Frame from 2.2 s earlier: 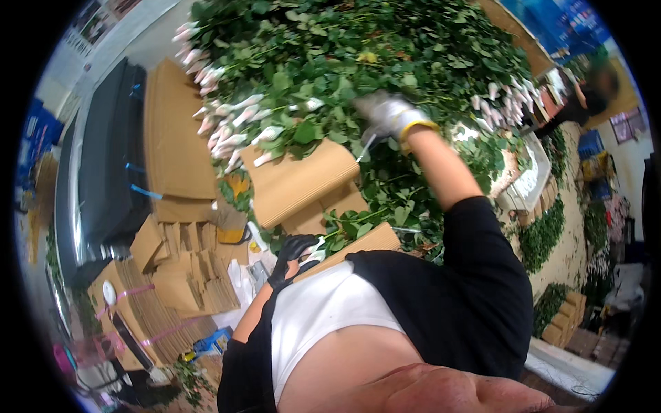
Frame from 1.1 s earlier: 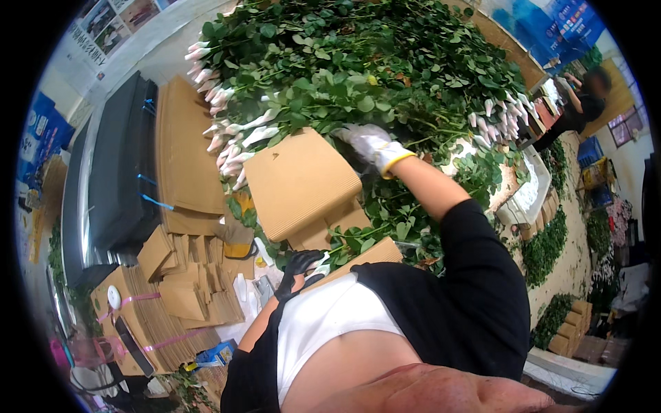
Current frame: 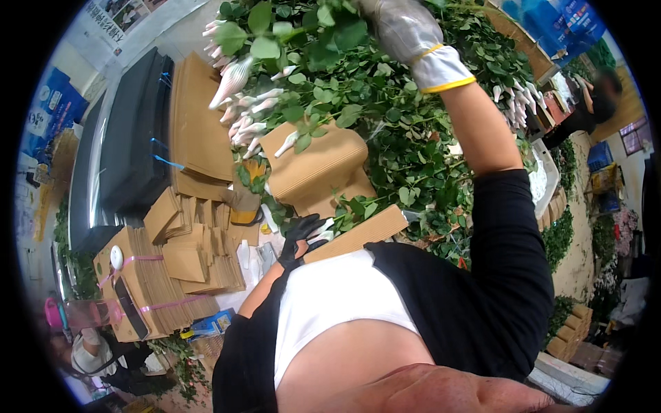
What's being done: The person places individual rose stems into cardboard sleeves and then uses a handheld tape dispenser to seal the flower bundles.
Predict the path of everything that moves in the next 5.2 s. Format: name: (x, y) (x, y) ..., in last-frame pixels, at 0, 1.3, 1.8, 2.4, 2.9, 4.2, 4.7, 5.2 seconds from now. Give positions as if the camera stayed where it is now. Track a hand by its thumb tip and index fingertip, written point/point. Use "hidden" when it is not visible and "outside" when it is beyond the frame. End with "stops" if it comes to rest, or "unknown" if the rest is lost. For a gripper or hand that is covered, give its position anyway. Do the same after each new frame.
leafy pink rose stem: (310, 29) (338, 55) (338, 55) hidden hidden hidden hidden hidden
leafy pink rose stem: (346, 108) (350, 111) (415, 89) (376, 46) (346, 117) (375, 191) (362, 200) (339, 187)
white mesh bud sleeve: hidden hidden hidden hidden (293, 140) (328, 210) (318, 222) (305, 203)
left hand: (323, 241)/(321, 223) (323, 235)/(323, 215) (324, 231)/(323, 210) (323, 229)/(322, 209) (322, 234)/(328, 219) (332, 246)/(329, 224) (327, 237)/(325, 220) (328, 235)/(324, 215)
right hand: (375, 21)/(362, 7) (410, 118)/(407, 115) (486, 98)/(486, 90) (464, 50)/(462, 37) (388, 166)/(378, 161) (401, 177)/(388, 170) (383, 179)/(369, 171) (332, 203)/(320, 194)

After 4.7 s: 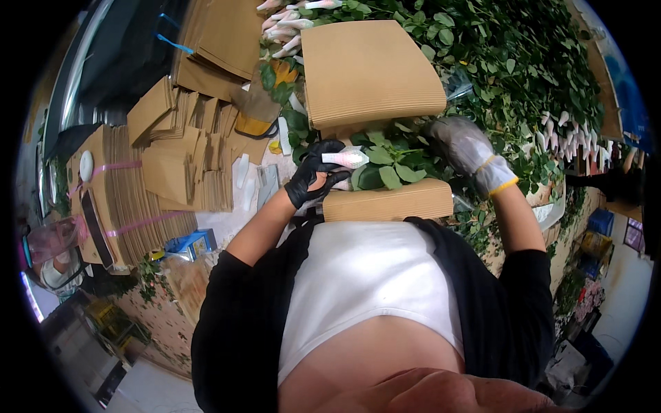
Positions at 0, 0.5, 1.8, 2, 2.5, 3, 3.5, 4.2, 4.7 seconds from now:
leafy pink rose stem: (408, 157) (397, 137) (389, 148) (388, 151) (392, 142) (388, 142) (389, 139) (395, 150) (392, 147)
white mesh bud sleeve: (345, 159) (343, 136) (340, 149) (339, 149) (264, 152) hidden hidden hidden hidden
left hand: (345, 176)/(350, 158) (348, 176)/(352, 152) (314, 161)/(310, 158) (334, 156)/(330, 154) (268, 164)/(260, 156) (335, 193)/(332, 185) (350, 194)/(353, 175) (331, 168)/(337, 153) (341, 179)/(348, 158)
right hand: (437, 143)/(425, 127) (375, 147)/(363, 130) (382, 165)/(360, 152) (384, 162)/(359, 148) (388, 167)/(365, 149) (373, 168)/(343, 144) (380, 158)/(355, 141) (373, 163)/(375, 158) (334, 140)/(348, 137)

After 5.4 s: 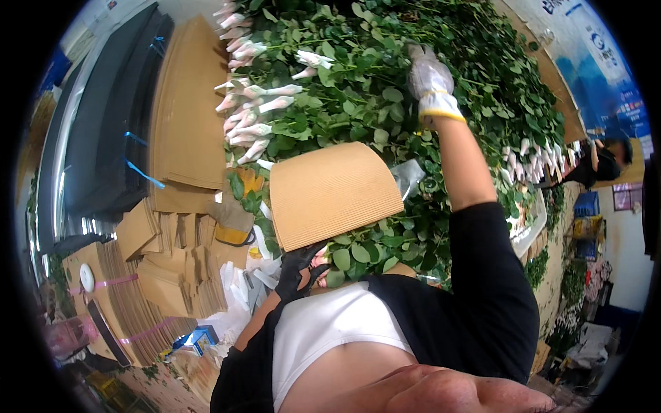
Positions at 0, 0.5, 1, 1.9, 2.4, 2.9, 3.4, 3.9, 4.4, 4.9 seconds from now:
large corrugated cardboard sheet: (334, 194) (334, 194) (334, 194) (334, 194) (334, 194) (334, 194) (334, 194) (334, 194) (364, 142) (360, 266)
leafy pink rose stem: (382, 67) (430, 143) (373, 240) (363, 223) (364, 223) (357, 231) (357, 231) (357, 231) (357, 231) hidden
white mesh bud sleeve: (314, 60) (319, 164) (323, 244) (274, 262) (274, 262) hidden hidden hidden hidden hidden
left hand: (323, 256)/(324, 244) (310, 238)/(325, 245) (330, 254)/(330, 248) (319, 249)/(325, 237) (324, 250)/(328, 233) (262, 294)/(259, 271) (327, 263)/(323, 241) (327, 266)/(320, 244) (328, 258)/(324, 241) (301, 272)/(296, 255)
right hand: (414, 69)/(410, 54) (493, 166)/(487, 139) (352, 254)/(347, 242) (345, 231)/(341, 228) (338, 229)/(337, 227) (422, 231)/(409, 221) (333, 240)/(319, 230) (330, 245)/(319, 229) (438, 140)/(434, 104) (336, 273)/(309, 261)

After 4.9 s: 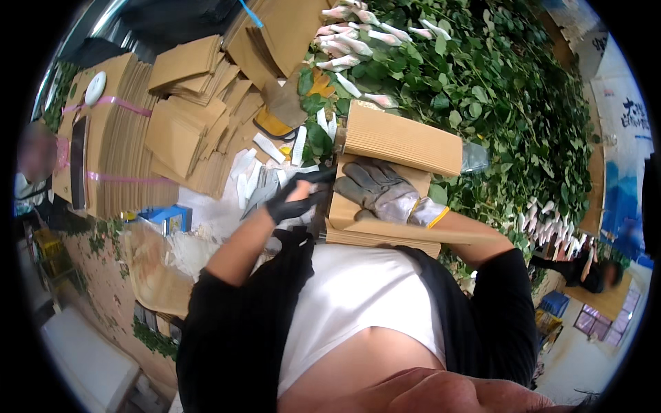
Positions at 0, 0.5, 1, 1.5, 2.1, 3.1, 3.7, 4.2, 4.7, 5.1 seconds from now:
small cardboard divider: (174, 134) (174, 134) (173, 135) (309, 162) (364, 193) hidden (387, 178) stops
leafy pink rose stem: hidden hidden hidden hidden hidden (477, 65) (568, 141) (400, 215) (400, 221) (400, 221)
leafy pink rose stem: hidden hidden hidden hidden hidden hidden hidden hidden (532, 119) (398, 207)
white mesh bud sleeve: hidden hidden hidden hidden hidden hidden (544, 45) (426, 142) (339, 211) (339, 211)
left hand: (318, 195)/(323, 176) (323, 218)/(332, 207) (330, 223)/(327, 195) (314, 212)/(308, 184) (317, 230)/(330, 215) (333, 212)/(348, 193) (340, 209)/(350, 204) (331, 215)/(345, 204) (337, 217)/(349, 205) (331, 214)/(345, 204)
right hand: (357, 210)/(337, 185) (402, 224)/(393, 199) (178, 151)/(157, 150) (325, 175)/(293, 144) (372, 194)/(380, 200) (403, 153)/(397, 151) (555, 166)/(558, 159) (473, 207)/(472, 197) (528, 173)/(528, 162) (443, 231)/(438, 216)

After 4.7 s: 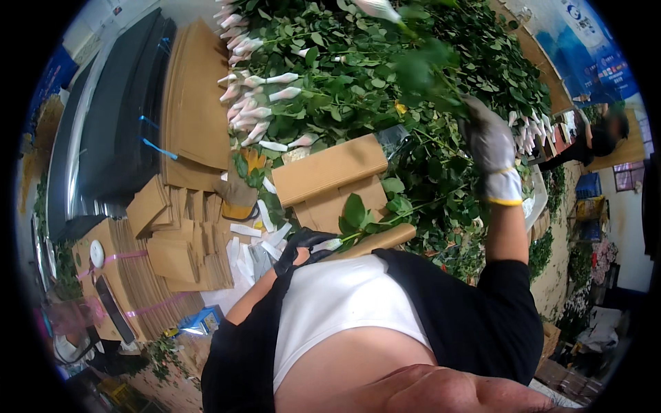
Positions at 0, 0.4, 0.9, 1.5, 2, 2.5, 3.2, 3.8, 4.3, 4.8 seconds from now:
leafy pink rose stem: (434, 67) (378, 214) stops
leafy pink rose stem: (346, 95) (346, 95) (359, 108) (385, 203) (374, 210) stops
leafy pink rose stem: hidden hidden (363, 63) (363, 63) (363, 63) (389, 61) (427, 63) (370, 194) stops
white mesh bud sleeve: hidden hidden hidden hidden hidden (337, 44) (376, 40) (319, 200) (319, 212) (319, 212)
left hand: (329, 251)/(333, 237) (324, 251)/(330, 238) (321, 255)/(325, 234) (327, 247)/(329, 227) (327, 246)/(333, 231) (316, 244)/(319, 229) (320, 250)/(317, 230) (330, 239)/(331, 217) (327, 240)/(330, 219) (326, 228)/(324, 205)
right hand: (459, 117)/(453, 107) (423, 213)/(412, 203) (384, 124)/(385, 116) (434, 192)/(424, 182) (439, 107)/(436, 95) (363, 54)/(361, 50) (404, 57)/(398, 44) (362, 199)/(338, 191) (373, 164)/(353, 153) (443, 95)/(435, 84)

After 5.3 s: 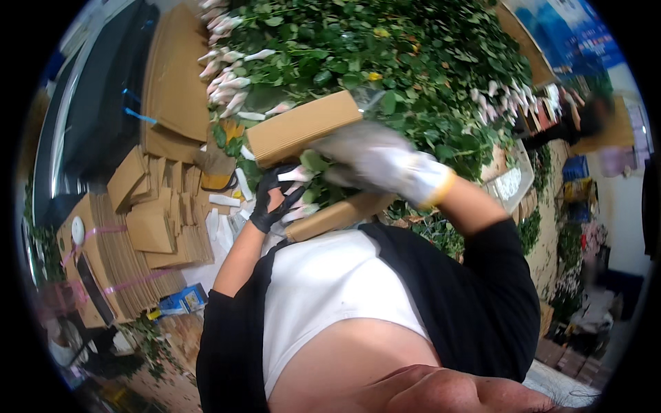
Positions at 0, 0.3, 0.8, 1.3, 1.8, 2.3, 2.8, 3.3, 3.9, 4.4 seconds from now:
leafy pink rose stem: (362, 165) (368, 153) (357, 179) (358, 184) (359, 186) (354, 184) (346, 186) (347, 192) stops
white mesh bud sleeve: (294, 176) (292, 176) (288, 177) (242, 216) hidden hidden hidden hidden hidden hidden
white mesh bud sleeve: (293, 84) (306, 157) (317, 200) (317, 200) (318, 198) hidden hidden hidden hidden hidden
left hand: (301, 187)/(300, 170) (301, 188)/(299, 168) (293, 187)/(285, 176) (251, 228)/(236, 214) (301, 221)/(303, 199) (313, 213)/(306, 189) (311, 207)/(307, 186) (311, 209)/(308, 185) stops
right hand: (341, 165)/(329, 148) (335, 161)/(325, 153) (339, 195)/(312, 182) (337, 195)/(312, 185) (339, 197)/(310, 186) (336, 186)/(316, 183) (327, 175)/(321, 165) (337, 200)/(339, 191) (327, 207)/(326, 206) (333, 190)/(330, 186)

